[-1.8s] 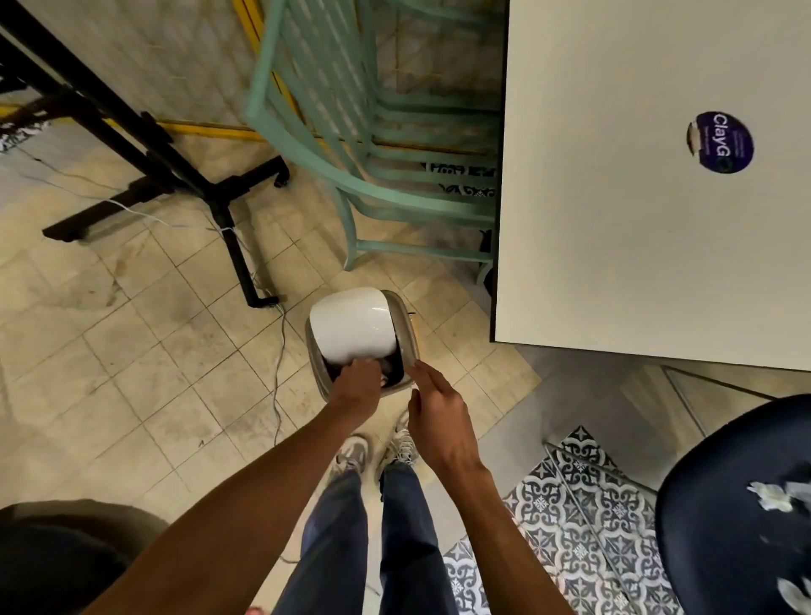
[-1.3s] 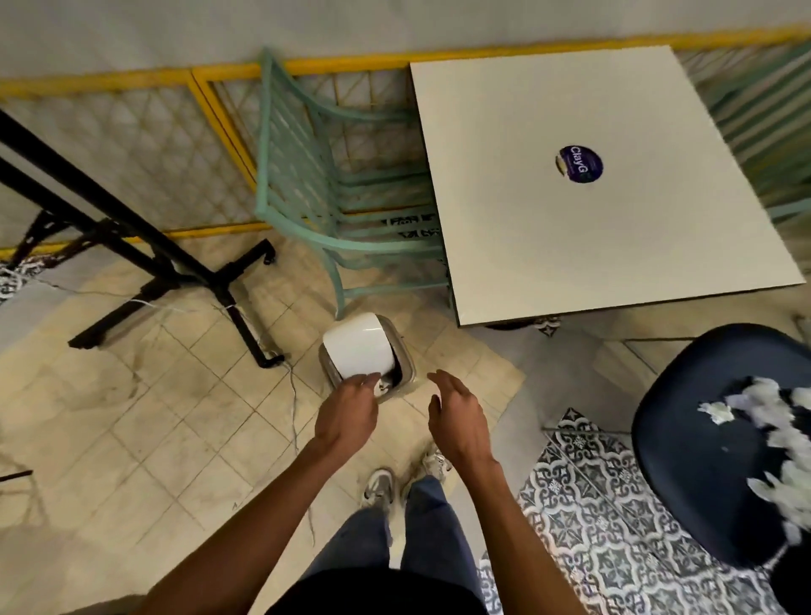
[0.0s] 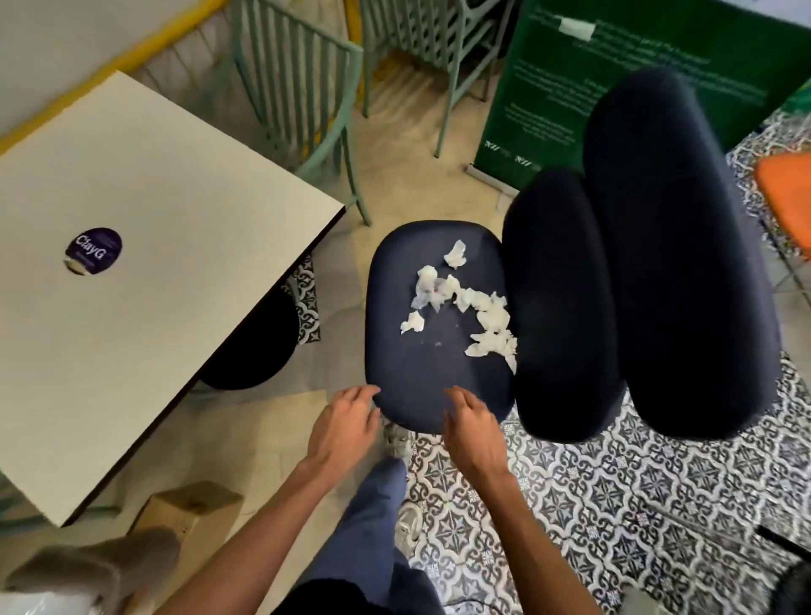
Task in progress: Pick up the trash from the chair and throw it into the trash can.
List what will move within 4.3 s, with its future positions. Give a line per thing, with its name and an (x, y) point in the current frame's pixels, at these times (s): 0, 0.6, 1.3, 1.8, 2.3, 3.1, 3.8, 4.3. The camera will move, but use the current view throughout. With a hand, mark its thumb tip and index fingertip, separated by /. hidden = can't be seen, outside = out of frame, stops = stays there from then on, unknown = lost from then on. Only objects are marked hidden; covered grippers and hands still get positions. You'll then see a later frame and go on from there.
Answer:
translucent plastic wrapper: (427, 295) (427, 295) (428, 305) (424, 301) (396, 280) (384, 301) (239, 503) outside
crumpled white tissue: (455, 255) (455, 255) (455, 255) (455, 255) (455, 255) (429, 271) (333, 459) outside
left hand: (375, 411)/(375, 392) (423, 293)/(421, 282) (428, 293)/(427, 293) (430, 268)/(436, 275) (397, 275)/(406, 273) (374, 300)/(376, 268) (261, 526)/(226, 517) outside
right hand: (450, 417)/(449, 398) (456, 313)/(458, 308) (438, 306)/(435, 296) (427, 281)/(427, 278) (449, 257)/(442, 243) (434, 269)/(436, 258) (333, 482)/(341, 484) outside

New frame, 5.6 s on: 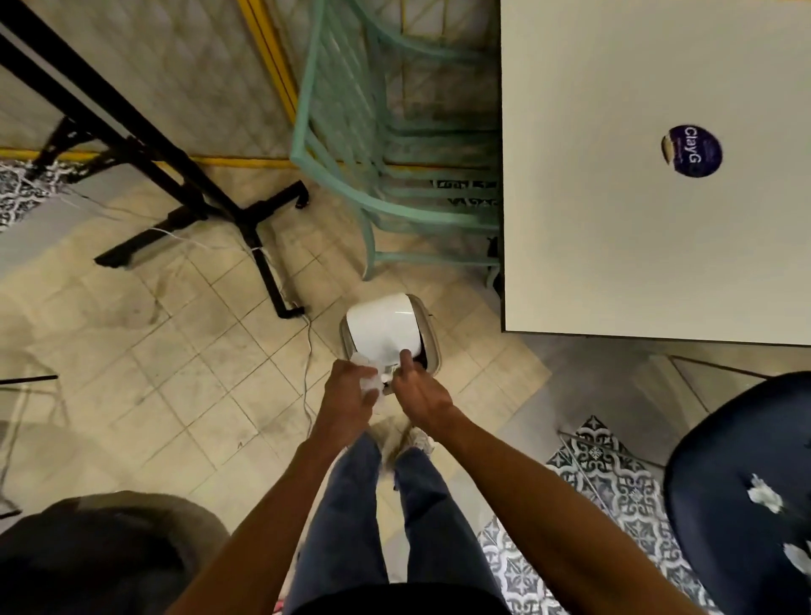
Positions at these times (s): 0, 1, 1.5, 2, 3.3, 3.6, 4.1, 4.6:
translucent plastic wrapper: (367, 374) (412, 363) hidden hidden hidden hidden hidden hidden
left hand: (374, 394)/(373, 375) (411, 377)/(412, 373) (425, 357)/(421, 340) (410, 382)/(422, 368) outside/(805, 576) outside outside (785, 516)/(800, 512)
right hand: (405, 396)/(394, 377) (434, 364)/(431, 331) (428, 367)/(425, 331) (443, 378)/(445, 346) outside outside outside outside

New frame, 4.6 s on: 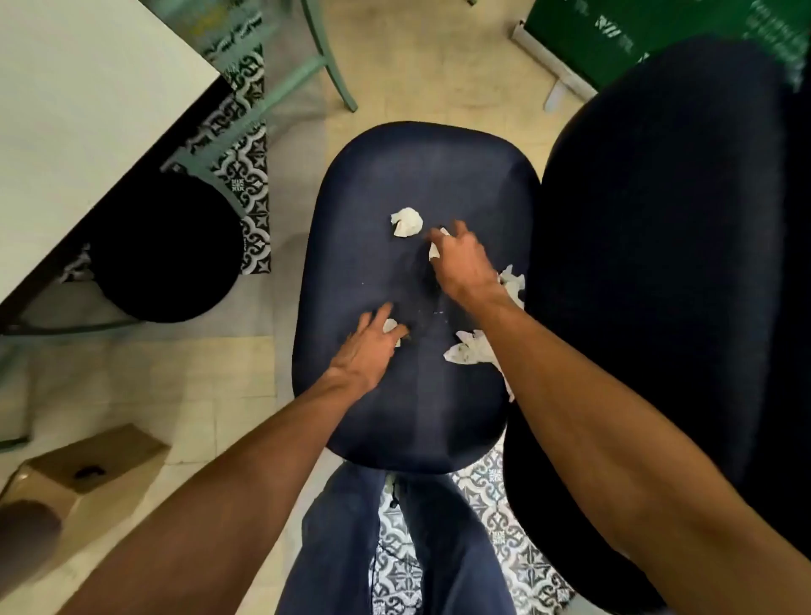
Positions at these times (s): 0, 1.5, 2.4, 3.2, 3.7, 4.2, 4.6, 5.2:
small crumpled white tissue: (392, 331) outside outside outside hidden hidden hidden hidden
small white tissue scrap: (438, 245) outside outside outside hidden hidden hidden hidden
left hand: (392, 349)/(408, 326) outside outside outside outside outside outside outside
right hand: (443, 255)/(432, 237) outside outside outside outside outside outside outside

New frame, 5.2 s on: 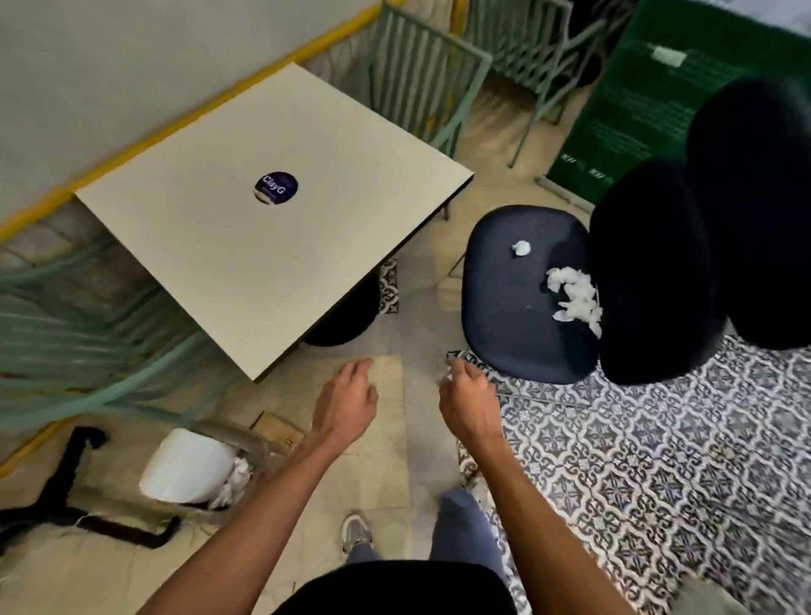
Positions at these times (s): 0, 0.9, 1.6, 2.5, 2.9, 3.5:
white tissue piece: (555, 279) (555, 279) (558, 281) (538, 284) (495, 322) (335, 427)
long crumpled white tissue: (569, 311) (569, 311) (565, 320) (594, 285) (568, 295) (408, 371)
left hand: (370, 387)/(367, 364) (563, 294)/(564, 288) (570, 280)/(569, 264) (551, 272)/(547, 266) (512, 318)/(503, 310) (334, 446)/(320, 437)
right hand: (450, 386)/(450, 367) (607, 316)/(609, 310) (581, 313)/(573, 310) (617, 279)/(632, 274) (597, 293)/(608, 290) (428, 374)/(435, 371)

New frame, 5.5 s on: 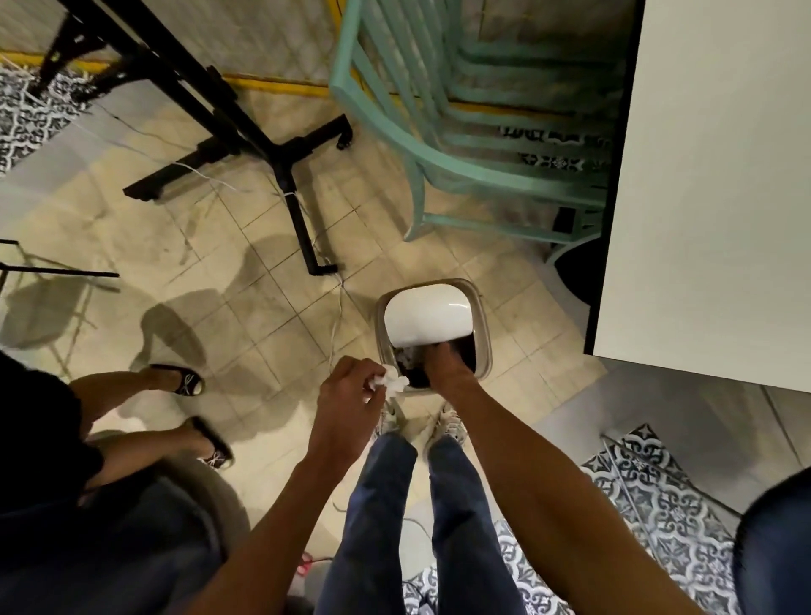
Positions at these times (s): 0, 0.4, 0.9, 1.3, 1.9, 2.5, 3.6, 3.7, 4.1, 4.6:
white tissue piece: (392, 380) (412, 376) hidden hidden hidden hidden hidden hidden hidden hidden
left hand: (375, 392)/(382, 376) (400, 383)/(403, 370) (444, 370)/(449, 356) (446, 360)/(447, 360) (440, 417)/(446, 403) (660, 586)/(686, 535) outside outside outside outside

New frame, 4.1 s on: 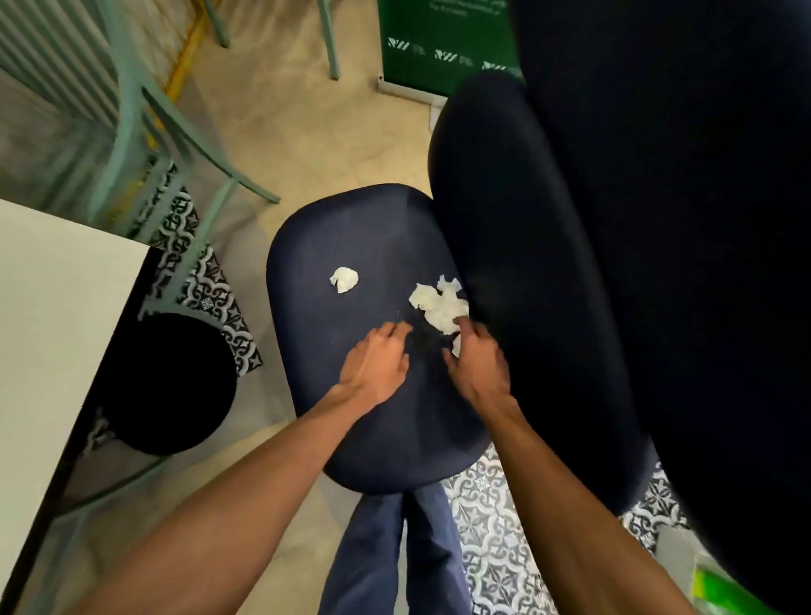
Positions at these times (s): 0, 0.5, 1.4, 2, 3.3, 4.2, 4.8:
white tissue wad: (423, 297) (427, 307) (342, 370) outside outside hidden hidden
wide crumpled white tissue: (445, 313) (438, 318) (416, 354) (278, 602) hidden hidden hidden
left hand: (403, 354)/(408, 327) (411, 311)/(426, 296) (339, 390)/(334, 368) outside outside outside outside
right hand: (445, 352)/(458, 326) (446, 316)/(443, 302) (425, 357)/(433, 361) (274, 612)/outside outside outside outside

